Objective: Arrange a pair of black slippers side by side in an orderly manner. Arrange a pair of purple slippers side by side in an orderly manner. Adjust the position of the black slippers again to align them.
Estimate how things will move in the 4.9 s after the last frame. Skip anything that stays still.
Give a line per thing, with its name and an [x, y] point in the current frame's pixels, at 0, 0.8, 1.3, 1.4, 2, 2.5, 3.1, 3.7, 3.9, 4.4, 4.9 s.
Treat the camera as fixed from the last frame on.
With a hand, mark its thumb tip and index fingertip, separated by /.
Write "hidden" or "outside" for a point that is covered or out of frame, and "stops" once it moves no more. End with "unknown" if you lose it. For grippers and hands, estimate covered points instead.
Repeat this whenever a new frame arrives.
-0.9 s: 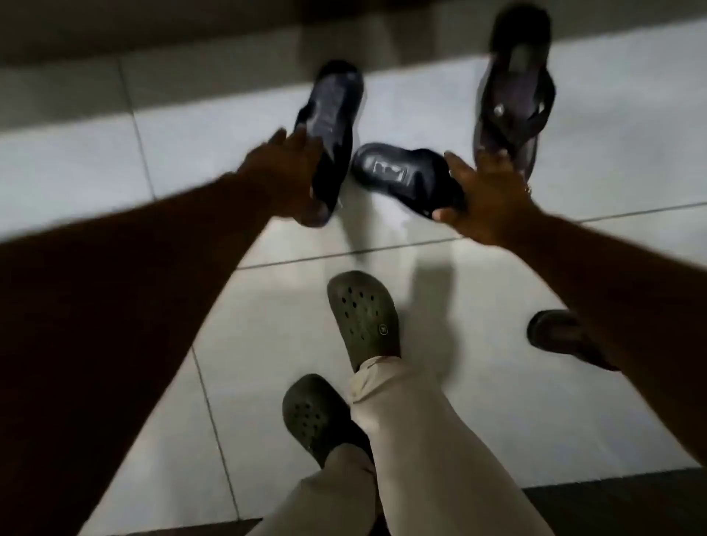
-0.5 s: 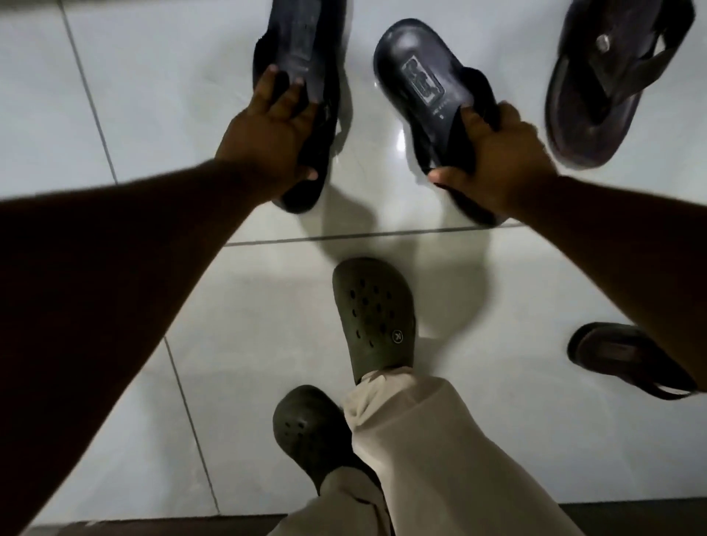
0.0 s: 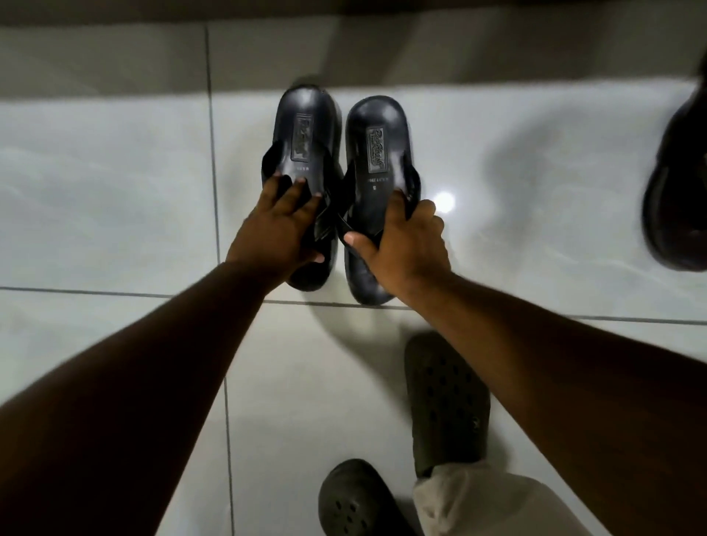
black flip-flop slipper: [303, 186] hidden hidden hidden hidden [381, 167] [381, 167] [292, 185] [280, 187] [111, 184] [70, 199]
black flip-flop slipper: [378, 199] [401, 290] [401, 290] [401, 290] [401, 290] [401, 290] [401, 290] [401, 290] [364, 205] [179, 187] [125, 196]
purple flip-flop slipper: [680, 182] [680, 182] [706, 176] [704, 168] [690, 139] [569, 150] [585, 198] [561, 222] stops
purple flip-flop slipper: outside outside outside outside [618, 342] [696, 309] [664, 214] stops
left hand: [317, 261]/[314, 192] [657, 237]/[695, 147] [700, 245]/outside [702, 228]/outside [678, 191]/[682, 146] [574, 220]/[560, 173] [590, 265]/[593, 203] [315, 262]/[306, 177] [308, 253]/[304, 185] [129, 245]/[123, 183] [84, 253]/[45, 179]
right hand: [348, 235]/[397, 187] outside outside outside [636, 336]/[676, 318] outside [694, 246]/[700, 254] [388, 252]/[410, 166] [359, 258]/[363, 193] [172, 242]/[173, 178] [134, 247]/[125, 171]

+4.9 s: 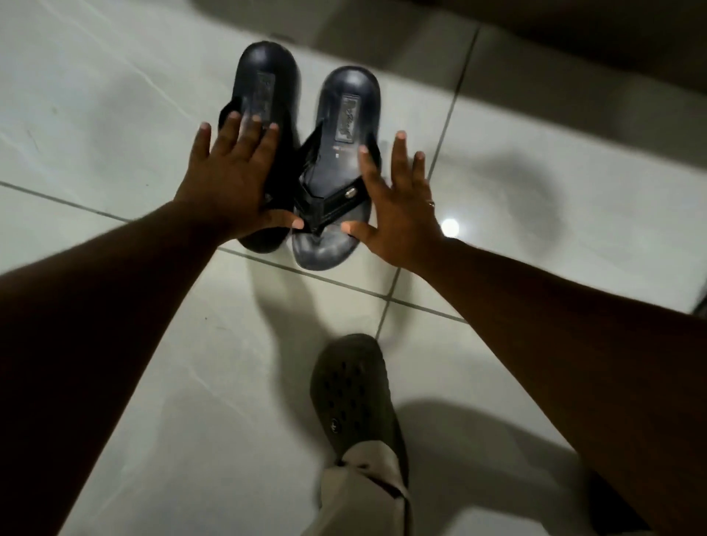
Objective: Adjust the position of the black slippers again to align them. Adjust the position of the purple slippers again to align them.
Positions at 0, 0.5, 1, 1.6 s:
left hand: [300, 223]/[271, 130] outside outside outside
right hand: [344, 229]/[364, 150] outside outside outside

